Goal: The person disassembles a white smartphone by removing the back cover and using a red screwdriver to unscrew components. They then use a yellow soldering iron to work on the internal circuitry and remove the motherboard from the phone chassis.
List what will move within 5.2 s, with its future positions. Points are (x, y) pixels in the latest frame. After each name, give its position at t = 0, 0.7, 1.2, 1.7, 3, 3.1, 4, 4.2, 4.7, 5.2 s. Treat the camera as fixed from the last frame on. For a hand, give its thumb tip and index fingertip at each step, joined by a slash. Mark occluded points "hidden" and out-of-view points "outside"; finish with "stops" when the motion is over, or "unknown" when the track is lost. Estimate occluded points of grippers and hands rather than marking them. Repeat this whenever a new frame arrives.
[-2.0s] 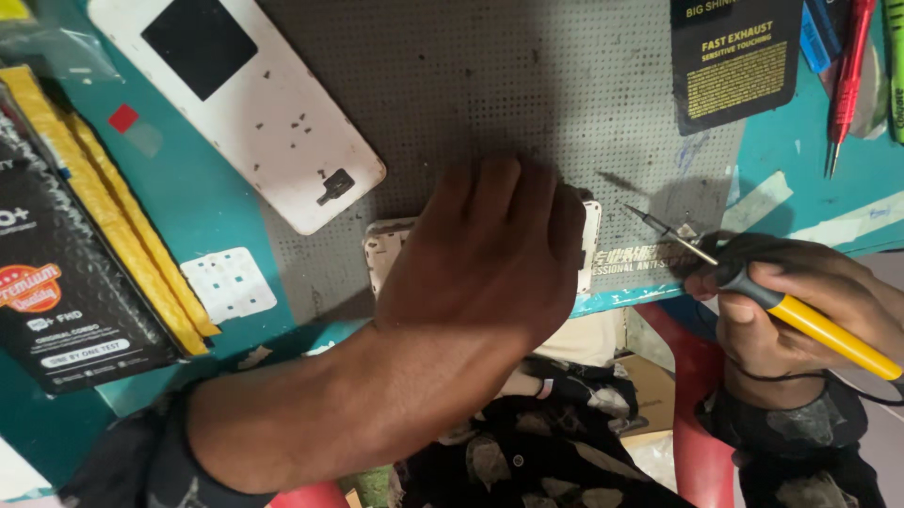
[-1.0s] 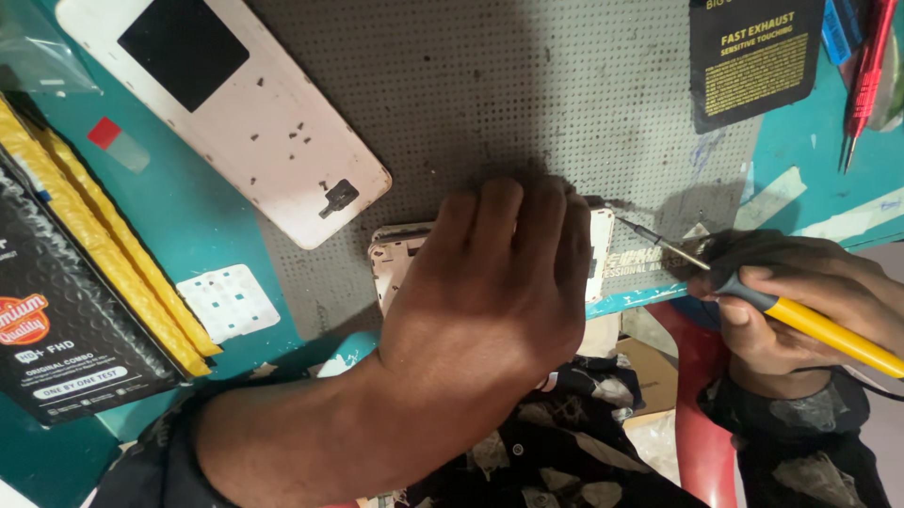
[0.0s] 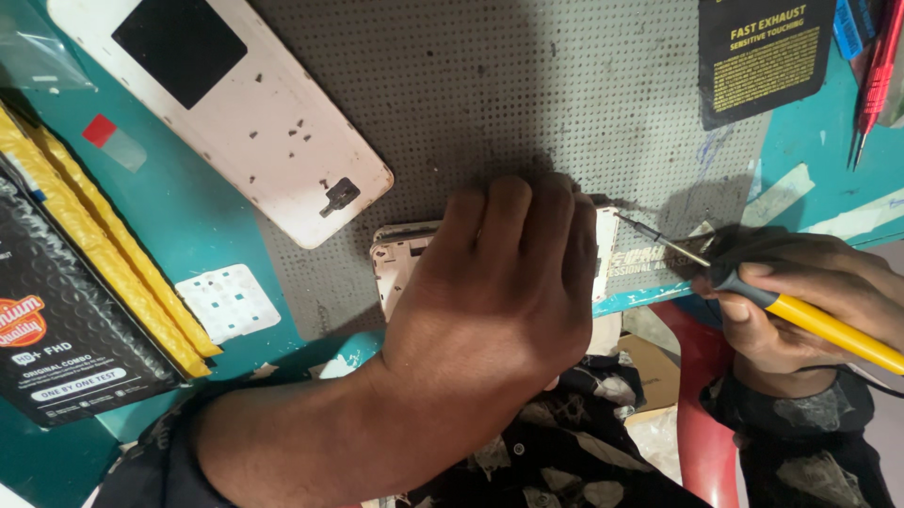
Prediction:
yellow soldering iron: (791, 309) (788, 309) (787, 309) (785, 306) (797, 281) (798, 281) (804, 267) (803, 266) (804, 268) (812, 252)
left hand: (555, 250)/(564, 194) (553, 245)/(560, 200) (560, 254)/(545, 237) (570, 243)/(544, 236) (563, 247)/(559, 213) (564, 243)/(561, 206) (556, 248)/(548, 213) (559, 243)/(547, 214) (560, 243)/(551, 217) (571, 242)/(555, 219)
right hand: (723, 290)/(757, 269) (720, 293)/(758, 274) (723, 293)/(754, 272) (720, 290)/(748, 275) (723, 286)/(785, 236) (719, 277)/(786, 234) (769, 283)/(787, 225) (767, 283)/(791, 227) (755, 268)/(775, 229) (804, 275)/(783, 218)

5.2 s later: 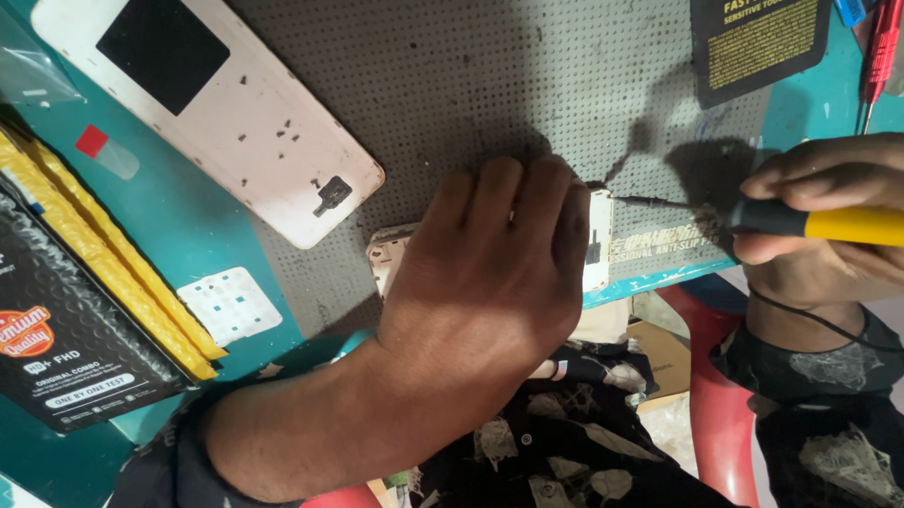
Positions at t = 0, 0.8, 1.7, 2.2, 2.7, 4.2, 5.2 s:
yellow soldering iron: (815, 224) (819, 229) (810, 236) (809, 240) (809, 240) (809, 246) (804, 246)
left hand: (561, 222)/(544, 200) (555, 230)/(541, 200) (567, 237)/(545, 207) (563, 223)/(556, 191) (563, 221)/(562, 185) (557, 239)/(551, 206) (552, 232)/(551, 198)
right hand: (808, 247)/(784, 191) (778, 267)/(798, 185) (765, 258)/(769, 211) (728, 227)/(786, 201) (727, 233)/(765, 190) (717, 227)/(787, 211) (718, 221)/(780, 209)

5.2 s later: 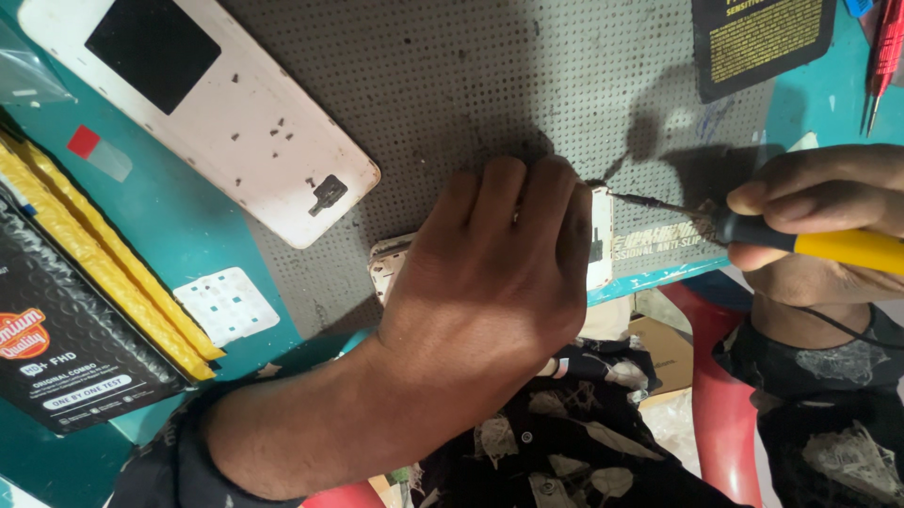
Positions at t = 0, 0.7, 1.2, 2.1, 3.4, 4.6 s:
yellow soldering iron: (805, 244) (801, 248) (795, 248) (785, 249) (788, 244) (793, 250)
opened white smartphone: (494, 261) (495, 268) (501, 273) (500, 284) stops
left hand: (547, 233)/(545, 198) (559, 228)/(558, 189) (599, 303)/(572, 195) (606, 252)/(578, 208) (528, 235)/(517, 229) (565, 236)/(545, 205)
right hand: (717, 219)/(780, 207) (732, 232)/(757, 199) (706, 233)/(756, 204) (759, 281)/(753, 223) (747, 274)/(755, 216) (734, 257)/(758, 213)

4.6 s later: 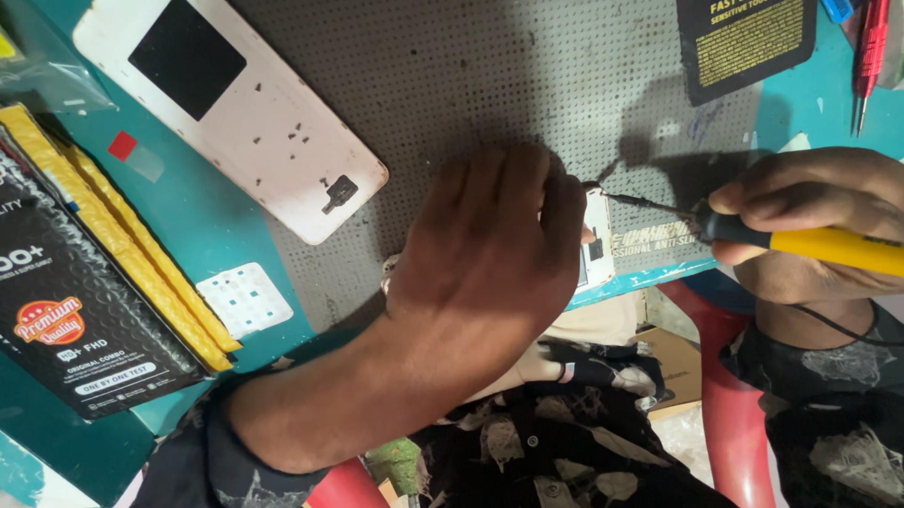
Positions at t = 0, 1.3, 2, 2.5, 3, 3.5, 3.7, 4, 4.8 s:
yellow soldering iron: (785, 240) (787, 237) (836, 228) (791, 237) (787, 239) (770, 244) (761, 259) (768, 244) (873, 204)
left hand: (557, 221)/(538, 191) (560, 221)/(536, 212) (584, 232)/(549, 202) (587, 236)/(551, 201) (589, 236)/(554, 205) (584, 228)/(551, 204) (589, 234)/(553, 202) (590, 235)/(552, 205) (585, 228)/(557, 204)
right hand: (730, 249)/(750, 204) (775, 246)/(766, 205) (792, 239)/(801, 194) (737, 239)/(760, 212) (717, 242)/(751, 205) (775, 261)/(738, 219) (749, 256)/(719, 219) (787, 268)/(752, 219) (877, 240)/(865, 241)

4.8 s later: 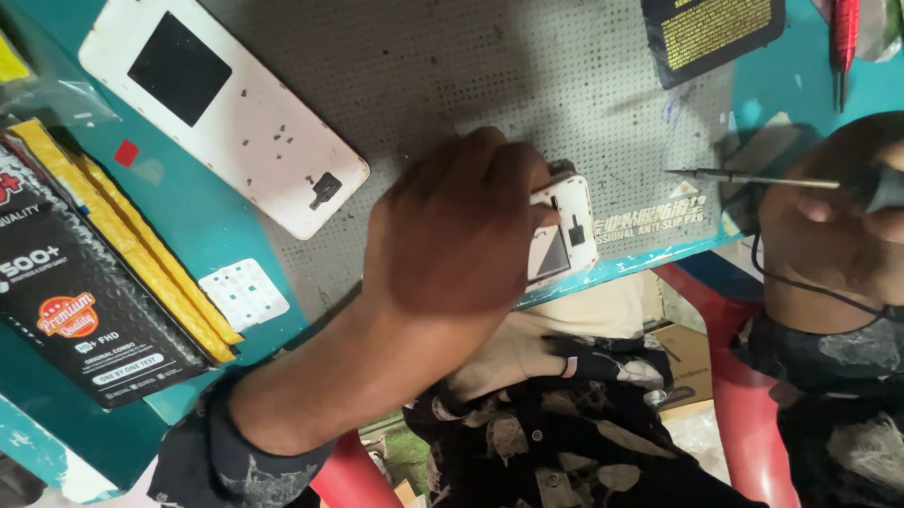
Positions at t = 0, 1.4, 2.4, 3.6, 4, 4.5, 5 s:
yellow soldering iron: (869, 188) (776, 284) (763, 284) (785, 278) (777, 276) (770, 283) (766, 283)
opened white smartphone: (486, 253) (464, 215) stops
left hand: (552, 214)/(522, 192) (528, 231)/(515, 133) (505, 209)/(508, 132) (508, 216)/(508, 129) (495, 205)/(506, 129) (497, 196)/(508, 130) (512, 203)/(526, 115)
right hand: (875, 224)/(863, 225) (724, 291)/(755, 256) (701, 292)/(733, 251) (741, 291)/(784, 249) (736, 297)/(759, 248) (718, 290)/(747, 255) (707, 285)/(744, 254)

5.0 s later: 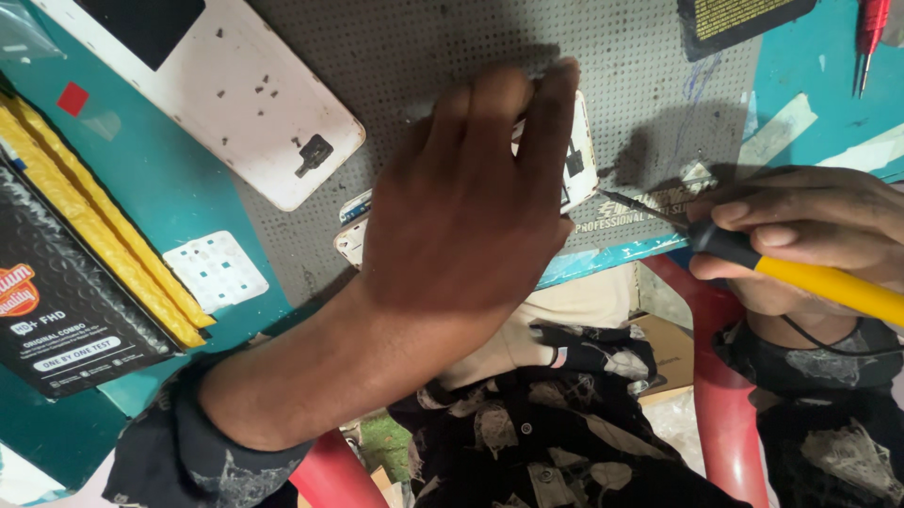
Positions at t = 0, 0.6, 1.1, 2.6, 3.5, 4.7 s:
yellow soldering iron: (774, 268) (771, 265) (769, 265) (768, 264) (760, 270) (754, 292)
left hand: (524, 169)/(549, 65) (526, 136)/(537, 60) (535, 134)/(537, 74) (540, 139)/(550, 76) (532, 142)/(560, 84) (555, 159)/(583, 96)
right hand: (709, 270)/(757, 236) (696, 267)/(756, 236) (700, 271)/(748, 238) (705, 276)/(758, 239) (698, 271)/(745, 242) (682, 283)/(739, 267)

